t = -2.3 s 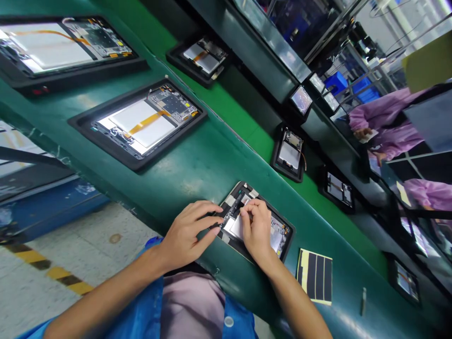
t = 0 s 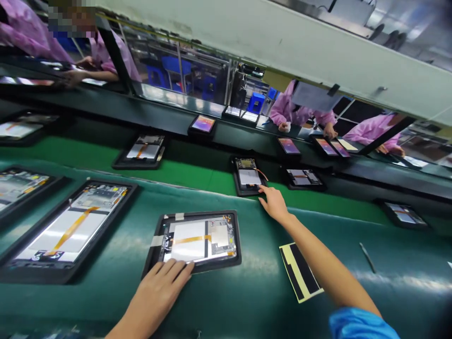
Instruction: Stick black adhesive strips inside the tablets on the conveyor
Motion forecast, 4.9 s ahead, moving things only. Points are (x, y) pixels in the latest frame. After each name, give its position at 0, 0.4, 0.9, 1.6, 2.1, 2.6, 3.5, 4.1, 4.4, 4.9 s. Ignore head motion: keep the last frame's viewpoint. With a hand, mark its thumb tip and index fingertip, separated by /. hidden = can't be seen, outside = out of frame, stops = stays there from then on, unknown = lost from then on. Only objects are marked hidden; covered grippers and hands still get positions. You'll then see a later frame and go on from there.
open tablet with taped edges: (194, 242) (192, 209) (191, 174) (198, 187) stops
open tablet in black tray: (247, 176) (252, 177) (260, 197) (212, 270) (211, 268) (212, 268) (214, 261) stops
orange ribbon cable: (262, 175) (270, 175) (260, 199) outside (174, 333) (183, 309) (194, 282) (199, 273) (199, 272) (199, 280)
left hand: (181, 275)/(193, 266) (183, 230)/(188, 226) (205, 199)/(205, 186) (178, 250)/(173, 224) (165, 263)/(169, 253) (173, 284)/(180, 277) (191, 270)/(200, 263) (194, 257)/(202, 247) (197, 256)/(204, 248) (199, 282)/(205, 269)
right hand: (261, 199)/(258, 188) (266, 194)/(263, 183) (269, 213)/(270, 195) (227, 285)/(227, 253) (220, 292)/(209, 276) (204, 292)/(193, 275) (234, 241)/(234, 226) (234, 246)/(231, 235) (239, 244)/(237, 233) (244, 253)/(240, 243)

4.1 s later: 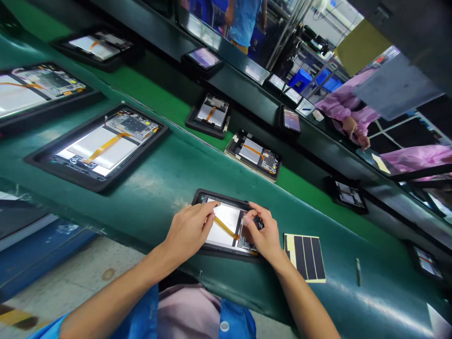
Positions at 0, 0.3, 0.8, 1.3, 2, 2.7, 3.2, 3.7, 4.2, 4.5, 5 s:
orange ribbon cable: (226, 229) (226, 228) (223, 237) (225, 237) (221, 234) (223, 236) (224, 234) (230, 231) (250, 225) (259, 239) (260, 232)
left hand: (211, 213)/(218, 207) (213, 213)/(219, 208) (210, 234)/(216, 226) (210, 231)/(215, 227) (203, 230)/(213, 222) (204, 233)/(211, 234) (210, 227)/(215, 223) (223, 220)/(228, 219) (223, 220)/(226, 213) (226, 237)/(233, 231) (238, 235)/(247, 230)
right hand: (248, 217)/(247, 206) (253, 217)/(253, 207) (255, 227)/(254, 216) (253, 242)/(251, 227) (236, 262)/(234, 241) (238, 260)/(241, 240) (243, 240)/(240, 222) (235, 239)/(228, 219) (239, 230)/(240, 210) (246, 235)/(254, 214) (251, 233)/(264, 212)

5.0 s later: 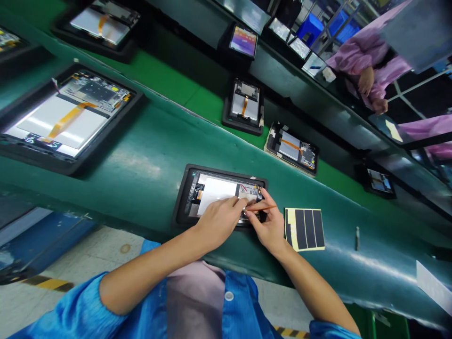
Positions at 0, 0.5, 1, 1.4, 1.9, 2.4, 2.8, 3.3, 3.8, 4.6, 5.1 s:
orange ribbon cable: (258, 208) (237, 228) (229, 204) (226, 211) (228, 218) (225, 215) (221, 211) (217, 214) (220, 219) (230, 209) (221, 219)
left hand: (236, 212)/(245, 207) (228, 209)/(236, 199) (226, 204)/(229, 195) (222, 211)/(226, 205) (222, 219)/(227, 214) (218, 215)/(222, 210) (212, 208)/(211, 206) (207, 214)/(207, 201) (218, 227)/(216, 206) (212, 214)/(209, 200) (207, 201)/(206, 200)
right hand: (249, 210)/(263, 188) (265, 211)/(282, 190) (263, 217)/(272, 201) (256, 220)/(260, 203) (254, 220)/(259, 203) (254, 220)/(258, 202) (252, 219)/(257, 202) (252, 219)/(256, 203) (226, 223)/(229, 206) (234, 211)/(243, 187) (250, 211)/(251, 195)

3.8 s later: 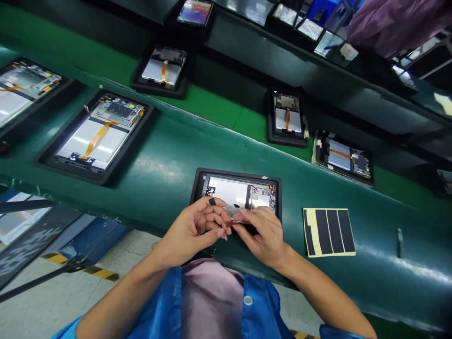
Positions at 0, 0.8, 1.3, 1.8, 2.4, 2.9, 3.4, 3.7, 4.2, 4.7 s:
orange ribbon cable: (230, 222) (240, 211) (232, 221) (246, 215) (247, 213) (244, 214) (250, 224) (248, 207) (252, 213) (270, 212)
left hand: (228, 230)/(225, 209) (222, 217)/(219, 202) (217, 203)/(217, 202) (235, 216)/(243, 209) (235, 211)/(243, 204) (237, 216)/(243, 211) (231, 226)/(243, 221) (229, 215)/(240, 208) (232, 217)/(246, 212) (253, 214)/(253, 216)
right hand: (238, 225)/(238, 209) (244, 213)/(253, 188) (263, 212)/(262, 195) (258, 211)/(248, 192) (252, 213)/(235, 190) (252, 210)/(231, 193) (248, 216)/(227, 197) (251, 216)/(232, 202) (254, 215)/(246, 193) (260, 215)/(261, 193)

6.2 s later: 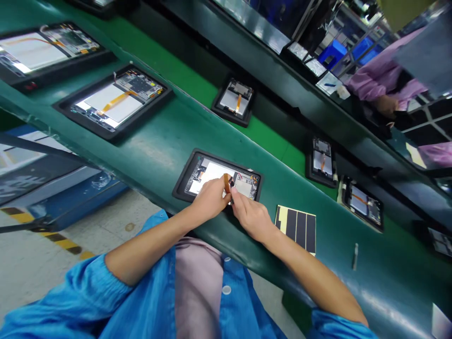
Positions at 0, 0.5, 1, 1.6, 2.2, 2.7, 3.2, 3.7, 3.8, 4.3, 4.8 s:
orange ribbon cable: (227, 184) (224, 191) (220, 204) (215, 226) (220, 229) (225, 216) (225, 217) (226, 198) (226, 198) (229, 193) (224, 188)
left hand: (227, 194)/(230, 190) (222, 199)/(227, 195) (218, 205)/(222, 206) (219, 204)/(219, 201) (221, 208)/(224, 200) (218, 212)/(217, 208) (228, 206)/(220, 198) (221, 194)/(226, 190) (222, 194)/(227, 190) (229, 186)/(230, 188) (221, 214)/(234, 198)
right hand: (237, 204)/(229, 189) (237, 203)/(240, 187) (247, 206)/(254, 185) (245, 208)/(248, 189) (241, 210)/(245, 191) (224, 226)/(233, 201) (224, 224)/(242, 199) (239, 217)/(247, 197) (240, 217)/(248, 196) (241, 217)/(247, 197) (252, 217)/(263, 197)

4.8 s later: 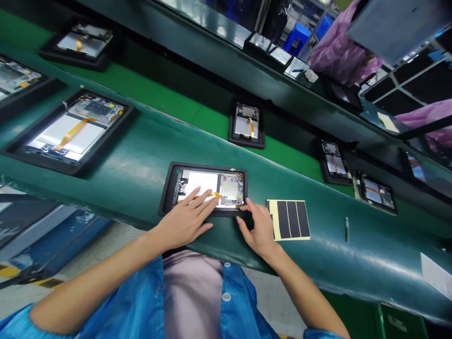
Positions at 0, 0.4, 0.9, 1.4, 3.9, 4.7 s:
open tablet in black tray: (335, 162) (335, 162) (335, 162) (355, 153) (248, 117) (53, 121)
orange ribbon cable: (210, 195) (200, 184) (204, 186) stops
left hand: (211, 222)/(221, 203) (216, 211)/(223, 191) unknown
right hand: (241, 218)/(247, 197) (236, 218)/(241, 196) (299, 186)/(309, 175) (331, 173)/(339, 172) (260, 133)/(265, 132) (231, 165)/(244, 147)

